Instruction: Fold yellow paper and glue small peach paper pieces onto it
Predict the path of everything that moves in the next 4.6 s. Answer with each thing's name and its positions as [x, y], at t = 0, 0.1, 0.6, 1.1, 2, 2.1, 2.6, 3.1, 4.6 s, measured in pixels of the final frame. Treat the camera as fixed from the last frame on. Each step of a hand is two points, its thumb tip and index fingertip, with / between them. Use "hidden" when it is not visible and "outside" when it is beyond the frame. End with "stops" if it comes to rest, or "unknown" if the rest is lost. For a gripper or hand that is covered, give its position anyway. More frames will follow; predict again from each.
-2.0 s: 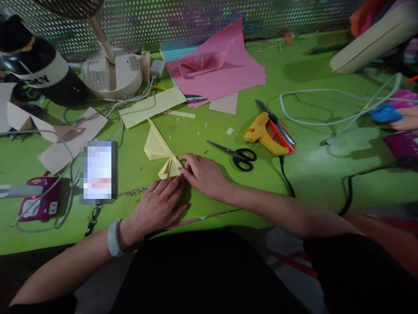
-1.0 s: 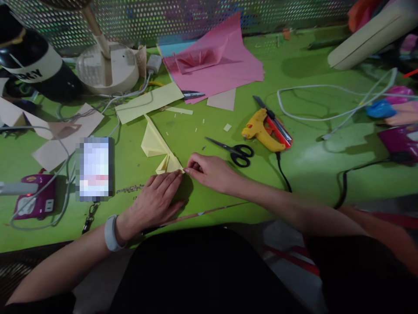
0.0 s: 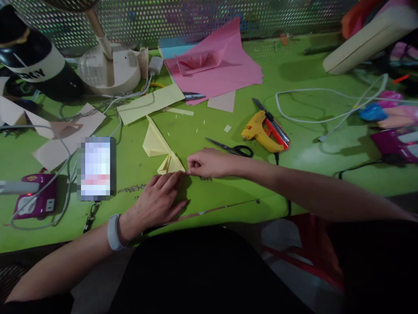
yellow folded paper glasses: [162, 148] [161, 148] [161, 148] [162, 148] [163, 154] [162, 154] [204, 163] [174, 156] [170, 149]
left hand: [186, 203]/[182, 183] [185, 202]/[182, 182] [185, 202]/[184, 179] [187, 203]/[187, 178] [171, 205]/[171, 184] [177, 192]/[170, 166] [144, 168]/[146, 160] [137, 146]/[142, 142] [173, 179]/[177, 167]
right hand: [187, 173]/[194, 175] [187, 174]/[193, 176] [185, 175]/[193, 175] [188, 175]/[194, 176] [174, 143]/[180, 145] [162, 130]/[167, 127] [188, 148]/[176, 148] [204, 164]/[196, 157] [188, 186]/[191, 188]

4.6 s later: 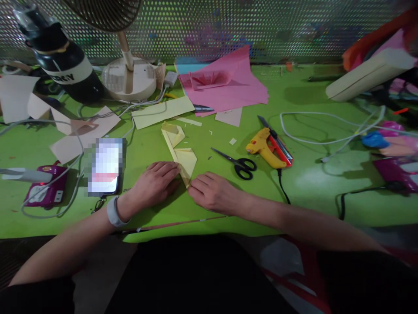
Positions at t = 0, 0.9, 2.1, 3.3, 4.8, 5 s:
left hand: [178, 182]/[183, 172] [177, 187]/[181, 185] [179, 172]/[175, 174] [174, 172]/[177, 175] [180, 169]/[176, 171] [180, 167]/[176, 171]
right hand: [193, 191]/[195, 193] [202, 184]/[194, 172] [186, 182]/[187, 175] [188, 175]/[189, 175] [202, 169]/[198, 168] [202, 168]/[198, 168]

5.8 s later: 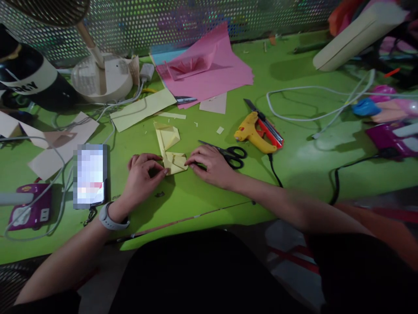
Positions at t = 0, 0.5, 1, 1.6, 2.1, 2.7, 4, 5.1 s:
left hand: [166, 169]/[163, 173] [167, 171]/[163, 174] [167, 171]/[162, 172] [166, 171]/[161, 171] [162, 178]/[167, 169] [177, 204]/[175, 173] stops
right hand: [190, 164]/[186, 165] [190, 165]/[186, 165] [189, 164]/[185, 165] [173, 174]/[163, 164] [174, 172]/[160, 166] [174, 172]/[160, 165] [172, 174]/[165, 157] [183, 168]/[191, 176]

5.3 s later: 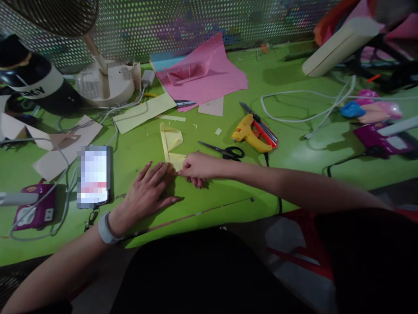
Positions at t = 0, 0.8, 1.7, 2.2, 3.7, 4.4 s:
yellow folded paper glasses: [172, 150] [172, 149] [172, 150] [172, 151] [167, 143] [158, 136]
left hand: [178, 201]/[176, 172] [176, 196]/[175, 173] [178, 176]/[164, 183] [170, 179]/[156, 186] [144, 149]/[141, 149] [126, 131]/[128, 135]
right hand: [175, 176]/[187, 181] [178, 175]/[192, 179] [175, 175]/[191, 179] [175, 175]/[191, 180] [187, 118]/[187, 116] [184, 108]/[177, 111]

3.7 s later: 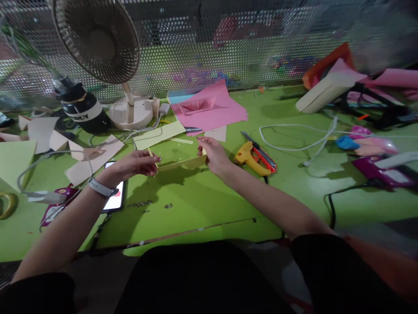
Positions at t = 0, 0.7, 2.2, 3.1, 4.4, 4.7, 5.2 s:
yellow folded paper glasses: [179, 160] [172, 153] [169, 157] stops
peach paper strip: [95, 160] [95, 160] [90, 113] [166, 184] [170, 180] [174, 193] [174, 190]
thin gray band: hidden hidden hidden [174, 183] [174, 183] [185, 187] [214, 148]
left hand: [160, 163]/[157, 163] [147, 148]/[148, 151] [62, 100]/[57, 106] [185, 208]/[187, 200] [170, 194]/[171, 189] [166, 206]/[170, 204] [166, 205]/[170, 204]
right hand: [196, 141]/[196, 140] [195, 133]/[188, 135] [198, 152]/[197, 150] [200, 200]/[193, 199] [192, 187]/[188, 187] [186, 185]/[186, 177] [222, 140]/[223, 138]

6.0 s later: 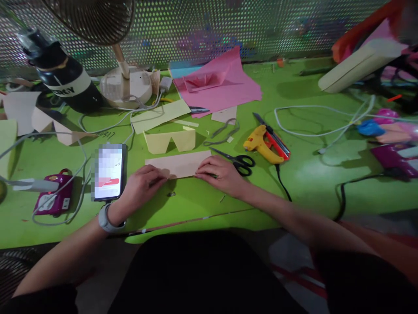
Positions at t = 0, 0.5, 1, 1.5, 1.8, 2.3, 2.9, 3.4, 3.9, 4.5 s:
left hand: [166, 180]/[166, 178] [167, 178]/[164, 180] [156, 178]/[154, 180] [201, 218]/[197, 174] [199, 211]/[194, 170] [200, 210]/[196, 169] unknown
right hand: [197, 176]/[196, 176] [198, 173]/[202, 174] [197, 172]/[203, 174] [199, 172]/[201, 174] [203, 172]/[204, 174] [202, 169]/[205, 172] [201, 169]/[205, 172] [201, 170]/[207, 172] [206, 168]/[212, 171] [194, 200]/[192, 172]

